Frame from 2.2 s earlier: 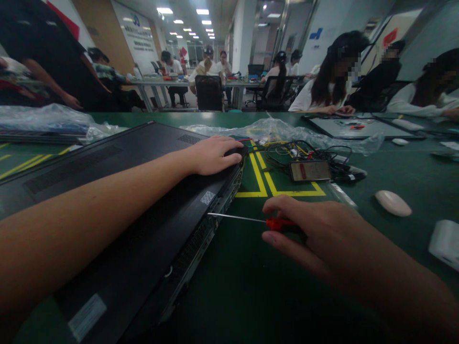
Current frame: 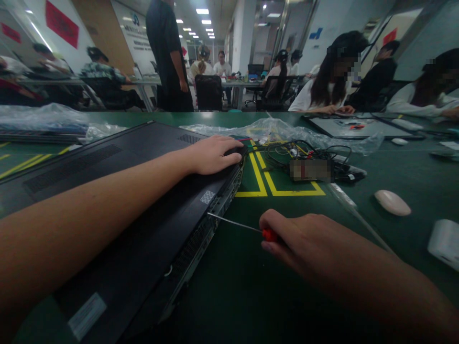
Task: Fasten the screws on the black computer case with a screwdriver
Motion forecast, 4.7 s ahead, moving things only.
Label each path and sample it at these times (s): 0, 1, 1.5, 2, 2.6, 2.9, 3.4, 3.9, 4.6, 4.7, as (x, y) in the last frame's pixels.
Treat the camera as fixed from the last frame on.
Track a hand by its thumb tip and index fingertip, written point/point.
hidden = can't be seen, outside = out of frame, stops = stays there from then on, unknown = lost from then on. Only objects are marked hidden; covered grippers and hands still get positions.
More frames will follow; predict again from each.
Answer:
red and black screwdriver: (264, 232) (267, 232) (265, 232) (263, 228) (264, 232) (264, 232) (267, 227) (267, 231) (255, 230) (246, 229)
black computer case: (129, 212) (131, 211) (130, 211) (130, 211) (143, 206) (140, 206) (130, 208) (131, 207) (131, 205) (129, 202)
right hand: (267, 240)/(273, 246) (269, 239)/(277, 242) (267, 239)/(275, 242) (265, 229)/(264, 239) (281, 238)/(263, 227) (280, 236)/(269, 231) (273, 229)/(280, 241) (280, 235)/(286, 253) (264, 235)/(263, 244) (257, 235)/(252, 239)

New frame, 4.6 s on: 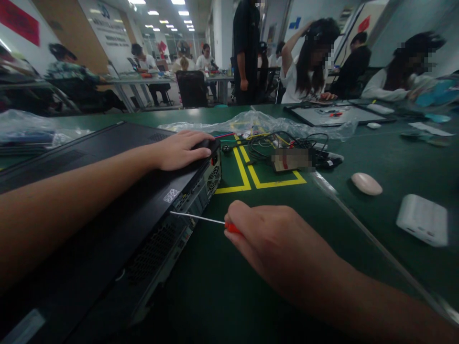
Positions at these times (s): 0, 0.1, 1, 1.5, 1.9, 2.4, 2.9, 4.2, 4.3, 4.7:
red and black screwdriver: (227, 225) (220, 225) (222, 221) (219, 222) (219, 224) (218, 222) (217, 221) (219, 219) (218, 218) (220, 214)
black computer case: (99, 214) (97, 211) (85, 214) (84, 216) (97, 212) (100, 217) (100, 217) (87, 225) (87, 225) (77, 211)
right hand: (237, 229)/(234, 238) (232, 230)/(225, 234) (230, 222)/(225, 223) (231, 225)/(223, 226) (230, 225)/(224, 230) (226, 224)/(222, 225) (226, 222)/(222, 224) (223, 226)/(223, 224) (222, 227)/(221, 224) (222, 220)/(217, 219)

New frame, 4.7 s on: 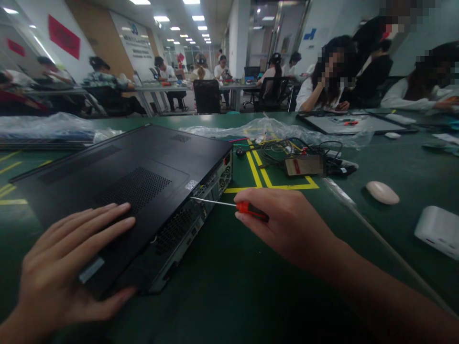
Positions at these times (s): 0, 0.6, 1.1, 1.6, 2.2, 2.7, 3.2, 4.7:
red and black screwdriver: (239, 205) (247, 172) (251, 168) (249, 170) (249, 169) (247, 171) (249, 171) (254, 168)
black computer case: (131, 191) (145, 171) (151, 174) (142, 170) stops
left hand: (117, 294)/(126, 223) (181, 220)/(174, 181) (205, 145)/(197, 142) (223, 132)/(219, 130) stops
right hand: (241, 210)/(236, 210) (247, 178)/(248, 172) (252, 176)/(254, 168) (253, 178)/(254, 169) (248, 175)/(252, 172) (248, 176)/(248, 173) (251, 177)/(253, 174) (255, 174)/(254, 172)

